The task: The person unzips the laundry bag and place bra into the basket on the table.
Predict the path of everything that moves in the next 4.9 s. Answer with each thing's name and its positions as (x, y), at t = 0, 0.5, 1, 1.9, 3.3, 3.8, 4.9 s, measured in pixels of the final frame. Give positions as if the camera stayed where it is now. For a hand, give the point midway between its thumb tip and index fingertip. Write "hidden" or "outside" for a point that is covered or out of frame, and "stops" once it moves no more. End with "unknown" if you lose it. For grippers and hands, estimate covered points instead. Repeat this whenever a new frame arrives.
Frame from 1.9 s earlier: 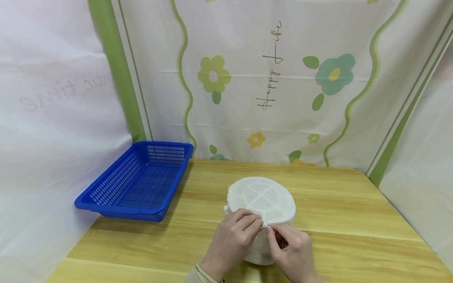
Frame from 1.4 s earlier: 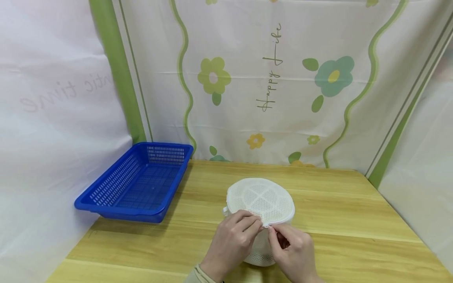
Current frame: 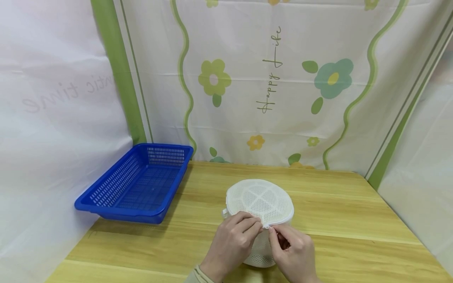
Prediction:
right hand: (272, 234) (275, 233) (265, 238) (270, 243) (266, 239) (266, 239) (271, 241)

